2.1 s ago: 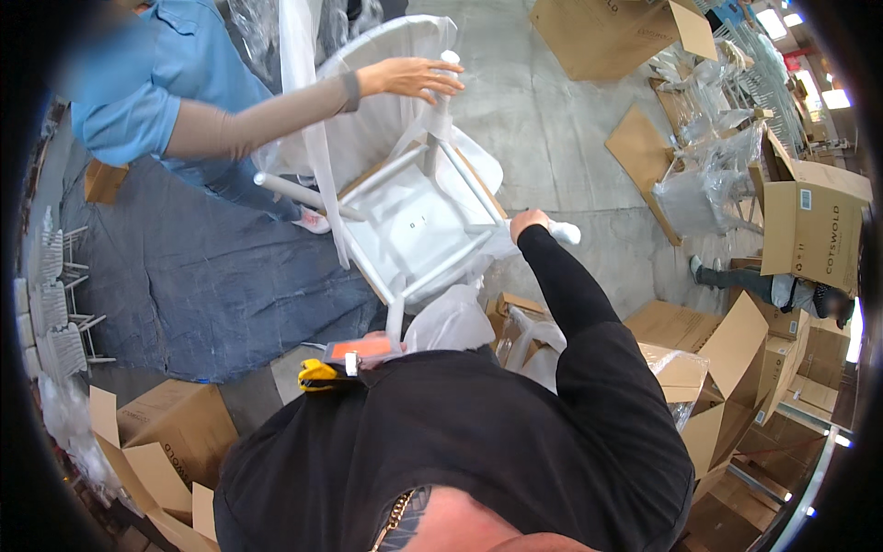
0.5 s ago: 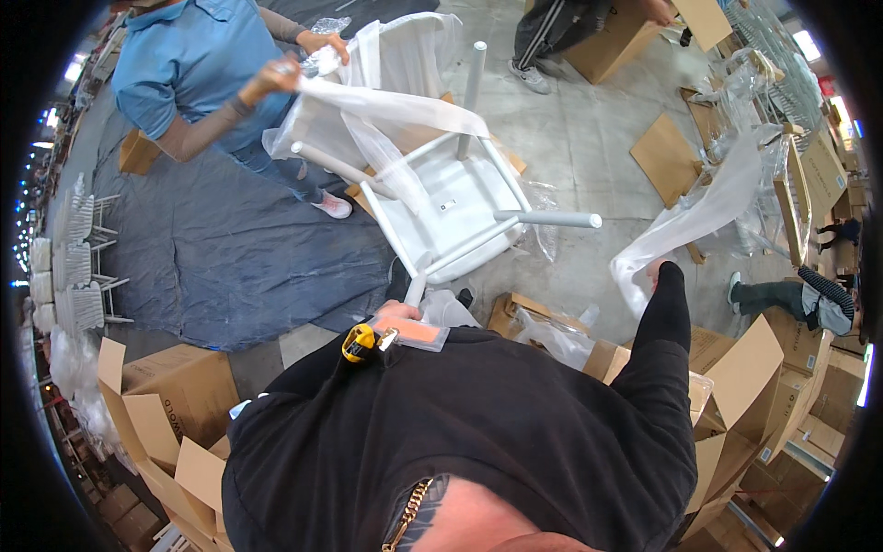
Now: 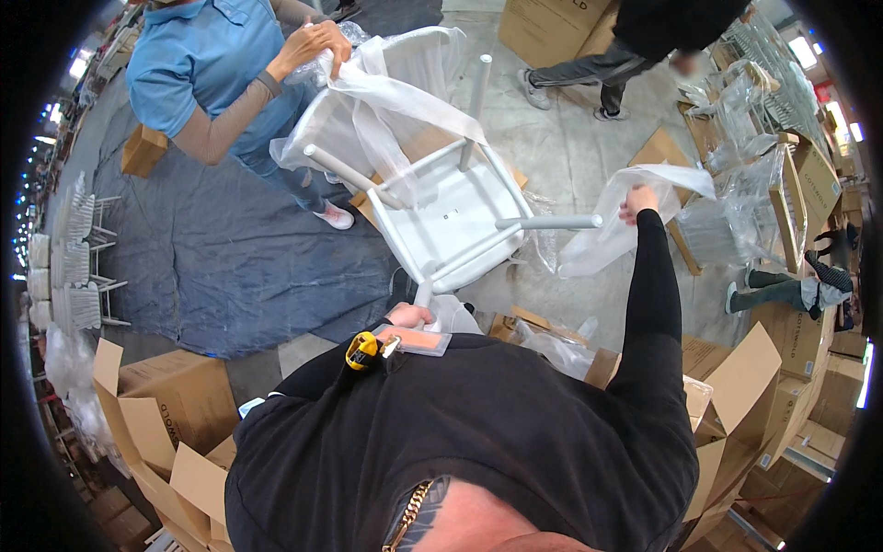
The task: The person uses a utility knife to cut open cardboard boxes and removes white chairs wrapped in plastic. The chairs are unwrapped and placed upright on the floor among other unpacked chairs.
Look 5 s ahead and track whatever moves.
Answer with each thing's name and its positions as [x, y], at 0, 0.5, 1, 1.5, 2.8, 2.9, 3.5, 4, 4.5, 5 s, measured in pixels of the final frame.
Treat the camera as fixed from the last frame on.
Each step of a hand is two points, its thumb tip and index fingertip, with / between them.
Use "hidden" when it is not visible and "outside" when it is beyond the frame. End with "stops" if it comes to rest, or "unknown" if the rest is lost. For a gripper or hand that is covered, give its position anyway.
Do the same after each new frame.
white spindle-back chair: [448, 215] [453, 214] [448, 210] [452, 209] [395, 248] [382, 265] [243, 355] [148, 348] [117, 358] [110, 286]
white foam wrapping strip: [618, 214] [526, 278] [526, 278] [526, 278] hidden hidden hidden hidden hidden hidden
left hand: [433, 317]/[426, 319] [436, 317]/[428, 319] [419, 294]/[419, 307] [427, 248]/[421, 247] [302, 439]/[348, 410] [299, 519]/[350, 508] outside/[221, 525] [106, 432]/[95, 405] [77, 382]/[69, 364] [74, 278]/[73, 264]
right hand: [632, 201]/[626, 210] [613, 206]/[609, 205] [545, 203]/[556, 182] [507, 182]/[521, 176] [712, 116]/[713, 118] [744, 114]/[740, 110] [303, 62]/[327, 51] [110, 188]/[121, 175] [97, 219]/[103, 215] [126, 183]/[132, 180]

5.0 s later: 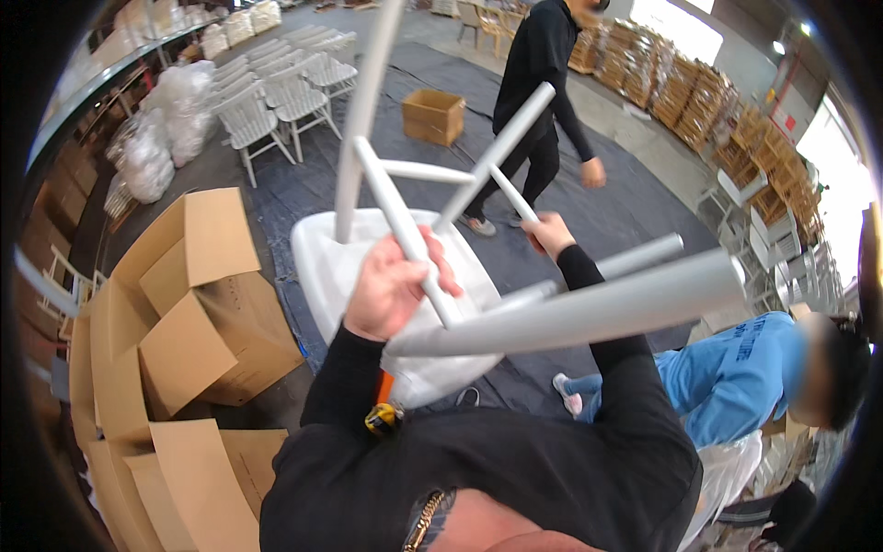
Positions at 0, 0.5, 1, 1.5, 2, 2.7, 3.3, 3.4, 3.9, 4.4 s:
white spindle-back chair: [393, 297] [454, 129] [516, 74] [593, 86] [608, 94] [655, 114] [672, 108] [674, 109] [680, 139] [671, 141]
left hand: [425, 262]/[436, 225] [472, 106]/[483, 95] [549, 48]/[559, 58] [502, 74]/[500, 78] [544, 112]/[544, 118] [593, 99]/[593, 103] [616, 98]/[617, 102] [618, 98]/[618, 102] [628, 102]/[625, 103] [621, 93]/[616, 92]
right hand: [521, 219]/[526, 226] [527, 141]/[507, 107] [588, 54]/[577, 50] [660, 66]/[654, 65] [654, 67]/[651, 70] [705, 129]/[702, 132] [715, 117]/[713, 119] [717, 119]/[715, 122] [725, 176]/[722, 177] [707, 180]/[705, 182]

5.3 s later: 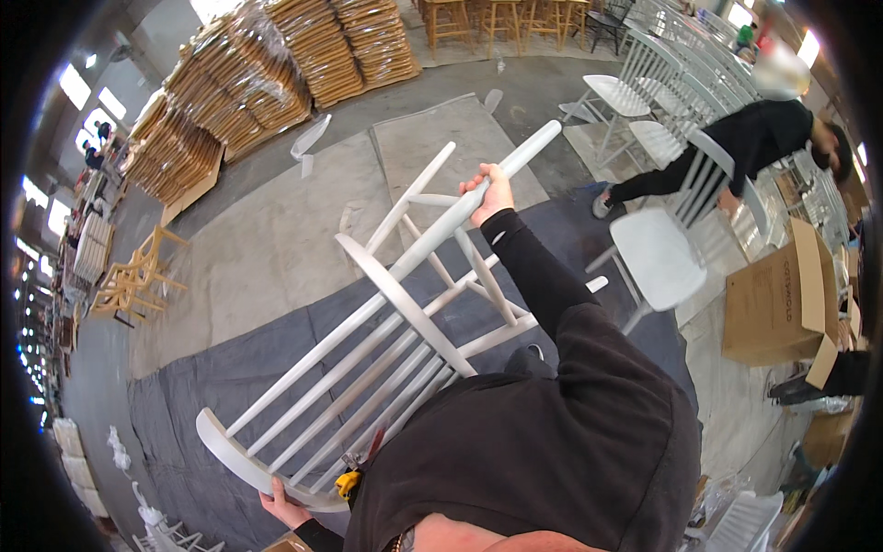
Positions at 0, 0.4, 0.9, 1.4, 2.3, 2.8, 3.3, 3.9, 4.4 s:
white spindle-back chair: [407, 304] [439, 251] [487, 180] [492, 145] [504, 137] [518, 109] [532, 100] [549, 104] [563, 92]
left hand: [272, 477]/[261, 472] [293, 400]/[280, 398] [359, 209]/[339, 211] [398, 114]/[383, 118] [489, 70]/[477, 72] [498, 50]/[489, 45] [536, 31]/[528, 28] [583, 39]/[574, 36] [553, 52]/[549, 60]
right hand: [485, 164]/[486, 173] [526, 128]/[527, 135] [549, 81]/[548, 85] [545, 79]/[546, 82] [530, 88]/[532, 91] [544, 108]/[542, 106] [576, 108]/[578, 108] [603, 74]/[614, 80] [608, 59]/[612, 55]

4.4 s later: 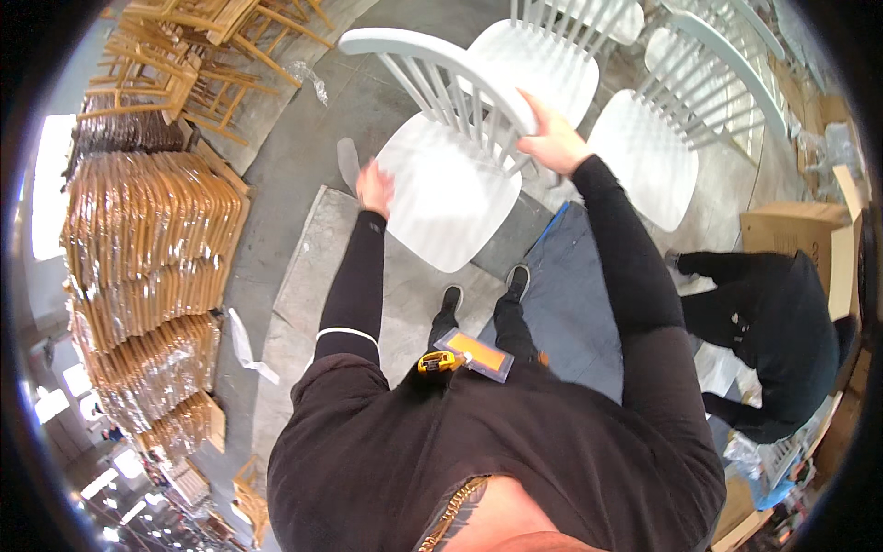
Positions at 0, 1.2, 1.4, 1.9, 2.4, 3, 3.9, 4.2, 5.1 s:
white spindle-back chair: [448, 186] [476, 175] stops
left hand: [376, 153]/[381, 154] [415, 302]/[408, 306] [402, 310]/[398, 305] [502, 387]/[483, 376] [566, 445]/[564, 433] [605, 490]/[606, 484] [599, 547]/[602, 542] [624, 544]/[626, 541] [672, 536]/[669, 534]
right hand: [521, 143]/[519, 94] [555, 349]/[566, 345] [498, 452]/[504, 451] [515, 468]/[523, 463] [522, 523]/[525, 519] [496, 536]/[496, 533] outside outside [686, 551]/[687, 549]

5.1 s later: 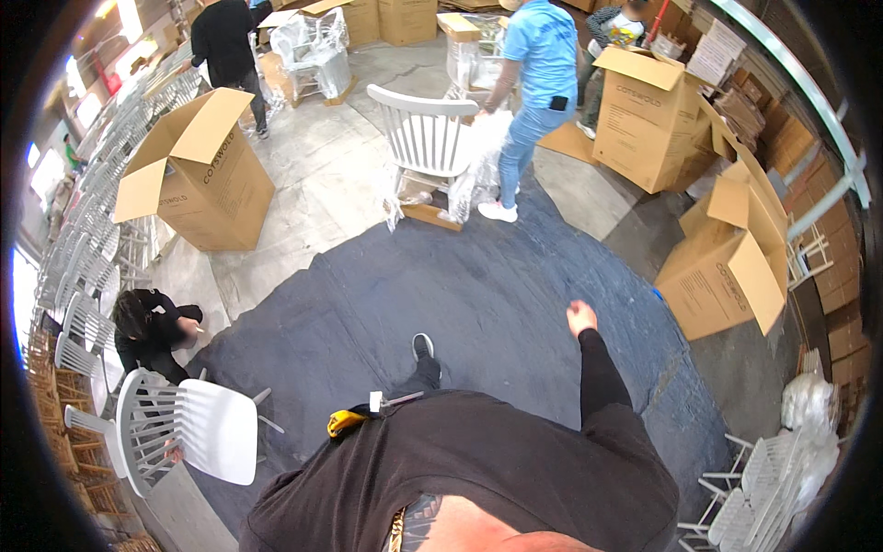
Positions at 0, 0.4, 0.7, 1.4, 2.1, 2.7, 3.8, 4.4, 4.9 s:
white spindle-back chair: [432, 149] [432, 149] [429, 136] [418, 166] [427, 180] [434, 190] [449, 161] [419, 169] [401, 179]
left hand: [366, 418]/[361, 424] [341, 271]/[338, 275] [336, 259]/[336, 263] [297, 175]/[299, 191] [360, 189]/[351, 198] [376, 184]/[370, 190] [370, 219]/[361, 232] [363, 269]/[355, 280] [369, 314]/[359, 328]
right hand: [565, 313]/[570, 306] [449, 168]/[454, 150] [426, 118]/[427, 101] [389, 219]/[377, 202] [390, 204]/[392, 202] [447, 218]/[446, 219] [467, 224]/[466, 231] [466, 244]/[468, 252] [470, 267]/[473, 275]

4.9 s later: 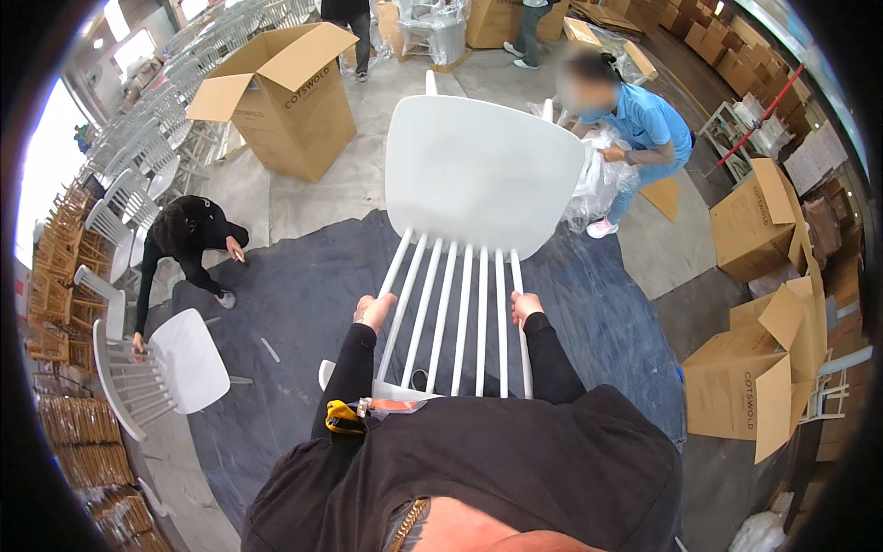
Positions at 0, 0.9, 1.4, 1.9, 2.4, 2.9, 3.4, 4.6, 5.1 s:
white spindle-back chair: [480, 172] [380, 319] [326, 487] [236, 537] [175, 515] [137, 466] [120, 429] [102, 409] [94, 398]
left hand: [392, 299]/[379, 306] [416, 431]/[418, 439] [411, 539]/[420, 543] outside outside [172, 509]/[177, 514] [142, 466]/[145, 472] [110, 441]/[114, 444] [104, 427]/[108, 428]
right hand: [511, 290]/[510, 299] [476, 352]/[480, 355] [422, 446]/[425, 440] [294, 495]/[294, 491] [219, 488]/[221, 486] [172, 453]/[176, 454] [146, 418]/[150, 420] [87, 370]/[85, 365] [90, 370]/[93, 370]

